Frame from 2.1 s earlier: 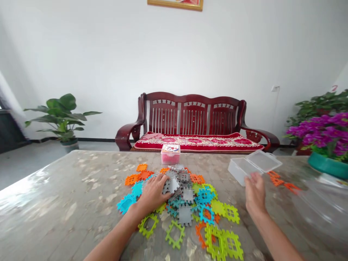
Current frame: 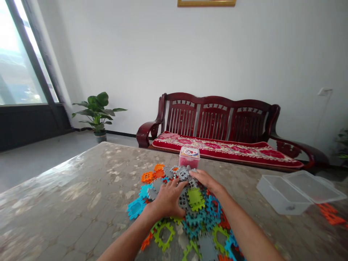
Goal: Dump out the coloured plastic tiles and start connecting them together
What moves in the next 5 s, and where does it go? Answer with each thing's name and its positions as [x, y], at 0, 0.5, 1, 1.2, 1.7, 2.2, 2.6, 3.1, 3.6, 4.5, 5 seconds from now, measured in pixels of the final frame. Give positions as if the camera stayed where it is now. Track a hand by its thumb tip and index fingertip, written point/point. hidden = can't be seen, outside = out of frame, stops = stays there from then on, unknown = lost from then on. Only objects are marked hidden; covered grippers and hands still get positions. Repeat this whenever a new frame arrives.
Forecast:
pile of multicoloured plastic tiles: [184, 210] [193, 214] [195, 222] [195, 221] [189, 214] [192, 217] [189, 214] [181, 207] [181, 209] [179, 206] [181, 210]
left hand: [182, 215]/[188, 183] [192, 207]/[197, 184] outside/[232, 234] outside/[232, 235] [213, 215]/[216, 211] outside/[241, 235] outside/[247, 244] [216, 221]/[228, 217] outside [231, 226]/[228, 224] [195, 186]/[196, 184]

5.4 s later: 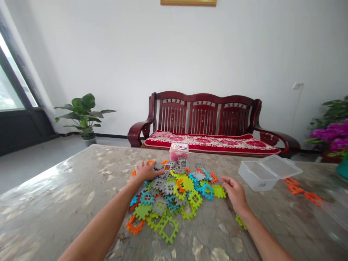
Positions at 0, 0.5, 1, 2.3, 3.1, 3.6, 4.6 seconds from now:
pile of multicoloured plastic tiles: [171, 194] [167, 196] [171, 198] [171, 200] [173, 200] stops
left hand: [163, 171]/[155, 162] [156, 173]/[154, 172] [170, 162]/[170, 166] [178, 181]/[182, 178] [178, 184]/[180, 179] [164, 219]/[171, 180] [173, 190]/[175, 174]
right hand: [223, 182]/[221, 179] [222, 183]/[219, 178] [222, 184]/[218, 179] [222, 184]/[218, 179] [221, 184]/[217, 179] [201, 169]/[199, 164] [182, 159]/[180, 147]

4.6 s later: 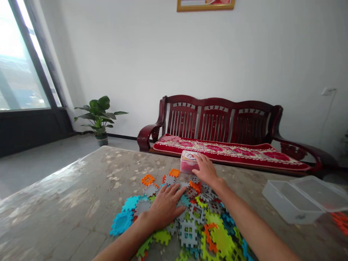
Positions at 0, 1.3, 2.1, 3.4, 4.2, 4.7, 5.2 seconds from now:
small clear box with labelled lid: [189, 162] [187, 162] [196, 189] [197, 197] [200, 201] [202, 203] [211, 205]
bunch of red plastic tiles: [189, 167] [186, 167] [196, 193] [199, 203] [202, 204] [204, 208] [211, 204]
left hand: [185, 209]/[188, 188] [184, 206]/[188, 189] [194, 200]/[180, 164] [196, 193]/[180, 172] [201, 204]/[185, 173] [199, 200]/[181, 170] [203, 218]/[194, 172]
right hand: [195, 169]/[192, 156] [179, 157]/[188, 152] [192, 175]/[189, 166] [206, 189]/[201, 175] [214, 198]/[206, 187] [212, 196]/[205, 188] [228, 175]/[220, 171]

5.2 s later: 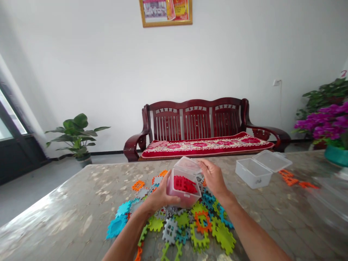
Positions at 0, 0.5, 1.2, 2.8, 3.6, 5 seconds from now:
small clear box with labelled lid: [185, 186] [183, 190] [178, 180] [170, 167] [213, 146] [238, 154]
bunch of red plastic tiles: [185, 186] [183, 195] [178, 181] [183, 200] stops
left hand: [182, 198]/[176, 167] [176, 193]/[174, 175] [171, 184]/[169, 172] [165, 184]/[161, 159] [170, 181]/[170, 176] [171, 187]/[175, 185]
right hand: [199, 163]/[194, 161] [200, 161]/[195, 159] [194, 167]/[190, 166] [194, 168]/[191, 163] [226, 145]/[224, 147] [253, 153]/[255, 152]

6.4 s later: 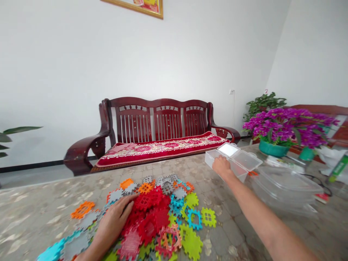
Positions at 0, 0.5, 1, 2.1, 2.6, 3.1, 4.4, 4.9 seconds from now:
pile of multicoloured plastic tiles: [141, 223] [141, 223] [131, 236] [131, 232] [131, 232] [131, 232] [131, 232] [138, 235]
bunch of red plastic tiles: [147, 216] [147, 216] [151, 215] [152, 207] stops
large clear plastic container: [283, 188] [283, 188] [283, 188] [283, 188] [283, 188] [283, 188] [282, 189] [250, 175]
left hand: [133, 202]/[138, 197] [133, 201]/[138, 197] [147, 235]/[149, 194] [142, 218]/[142, 196] [142, 218]/[142, 197] [143, 218]/[142, 197] [143, 217]/[143, 197] [130, 215]/[135, 204]
right hand: [216, 163]/[216, 162] [220, 163]/[221, 162] [175, 198]/[177, 183] [254, 186]/[258, 168] unknown

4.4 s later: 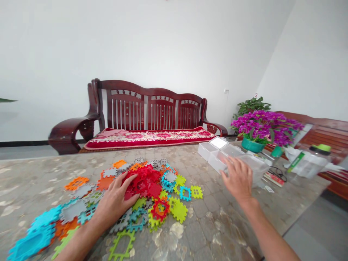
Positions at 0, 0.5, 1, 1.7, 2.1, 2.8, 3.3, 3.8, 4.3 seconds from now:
pile of multicoloured plastic tiles: [125, 203] [132, 204] [132, 206] [133, 198] [139, 195] [139, 198] [135, 199] [134, 202] [143, 195]
bunch of red plastic tiles: [146, 183] [143, 182] [131, 184] [141, 174] [145, 171] [138, 176] [134, 178] [129, 183] [134, 179]
large clear plastic container: [250, 166] [230, 153] stops
left hand: [136, 191]/[136, 176] [124, 188]/[129, 181] [105, 178]/[104, 179] [135, 205]/[140, 174] [139, 194]/[147, 177] [142, 181]/[143, 170] [127, 164]/[120, 159] [122, 165]/[119, 162] [147, 167]/[144, 155]
right hand: [224, 170]/[224, 158] [158, 209]/[160, 177] [173, 179]/[167, 170] [159, 163]/[159, 158] [153, 162]/[153, 165] [154, 166]/[147, 161] [161, 155]/[156, 156] [165, 162]/[163, 162] [165, 162]/[162, 162]

